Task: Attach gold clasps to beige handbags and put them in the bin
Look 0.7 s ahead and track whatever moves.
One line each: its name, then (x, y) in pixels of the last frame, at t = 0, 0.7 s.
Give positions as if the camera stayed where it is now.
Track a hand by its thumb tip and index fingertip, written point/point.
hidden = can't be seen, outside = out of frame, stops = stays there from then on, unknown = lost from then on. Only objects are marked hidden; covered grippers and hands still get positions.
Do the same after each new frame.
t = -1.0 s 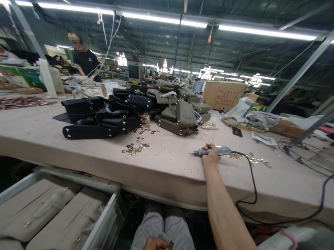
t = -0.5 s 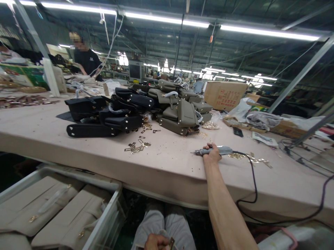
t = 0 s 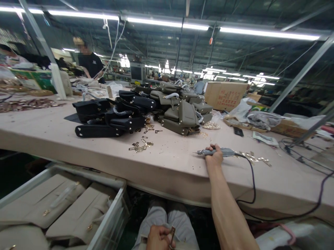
grey corded electric screwdriver: (216, 153) (205, 219)
beige handbag: (170, 245) outside
left hand: (176, 231)/(172, 236) (174, 237)/(175, 241)
right hand: (216, 144)/(217, 146) (196, 205)/(197, 209)

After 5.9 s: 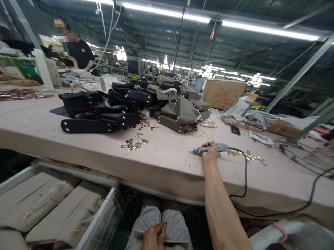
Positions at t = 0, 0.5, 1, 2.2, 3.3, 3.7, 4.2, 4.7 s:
grey corded electric screwdriver: (211, 149) (211, 149) (212, 150) (214, 150) (214, 150) (225, 169) (200, 220) (193, 217)
beige handbag: (163, 244) (163, 246) (164, 247) (164, 246) (165, 246) outside outside outside
left hand: (166, 232)/(166, 231) (166, 233)/(166, 229) (168, 232)/(167, 232) (167, 233)/(166, 231) (168, 231)/(168, 234) (163, 232)/(169, 237) stops
right hand: (215, 139)/(213, 144) (216, 140)/(213, 145) (218, 140)/(215, 146) (218, 142)/(217, 148) (220, 141)/(217, 148) (228, 158)/(226, 163) (197, 203)/(198, 210) (189, 201)/(190, 208)

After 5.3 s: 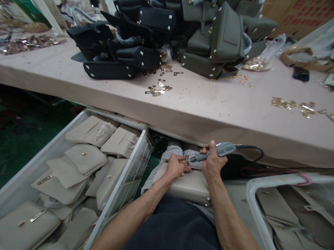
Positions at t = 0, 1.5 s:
grey corded electric screwdriver: (215, 152) (202, 154)
right hand: (214, 141)/(213, 146) (189, 152)/(195, 151)

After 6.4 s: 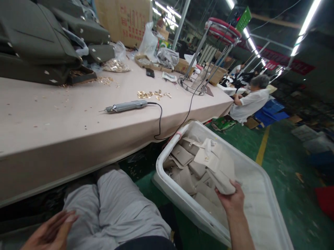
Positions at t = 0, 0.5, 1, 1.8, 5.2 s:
beige handbag: (218, 165) (183, 192) outside outside hidden

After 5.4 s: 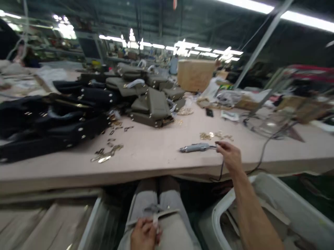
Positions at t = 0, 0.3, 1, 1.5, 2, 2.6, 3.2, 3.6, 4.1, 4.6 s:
beige handbag: (167, 233) (162, 249) (162, 248) (160, 249) outside outside outside outside outside outside
gold clasp: (216, 145) (166, 211) (156, 222) (156, 227) (157, 234) (157, 232) (158, 222) (162, 216) stops
left hand: (162, 216)/(155, 221) (159, 221)/(154, 224) (157, 225)/(155, 225) (158, 227)/(157, 226) (159, 233)/(157, 230) (159, 228)/(158, 225) (164, 225)/(164, 211) (166, 217)/(168, 216) (165, 215)/(168, 217) (165, 214)/(168, 214)
right hand: (216, 146)/(216, 142) (173, 210)/(168, 209) (157, 219)/(154, 220) (158, 219)/(155, 219) (160, 225)/(155, 227) (163, 234)/(155, 228) (161, 219)/(159, 224) (164, 215)/(160, 216) (162, 209)/(162, 213) (162, 209)/(163, 212)

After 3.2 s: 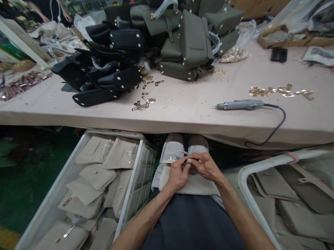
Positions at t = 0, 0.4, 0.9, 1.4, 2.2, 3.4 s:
beige handbag: (191, 181) (191, 181) (189, 180) (188, 179) (189, 179) (191, 172)
left hand: (191, 164)/(191, 157) (193, 161)/(195, 161) (193, 159)/(194, 161) (192, 159)/(194, 159) (194, 161)/(193, 161) (189, 156)/(189, 159)
right hand: (188, 160)/(186, 163) (191, 159)/(188, 159) (189, 155)/(189, 158) (189, 155)/(190, 158) (188, 155)/(190, 157) (214, 126)/(212, 131)

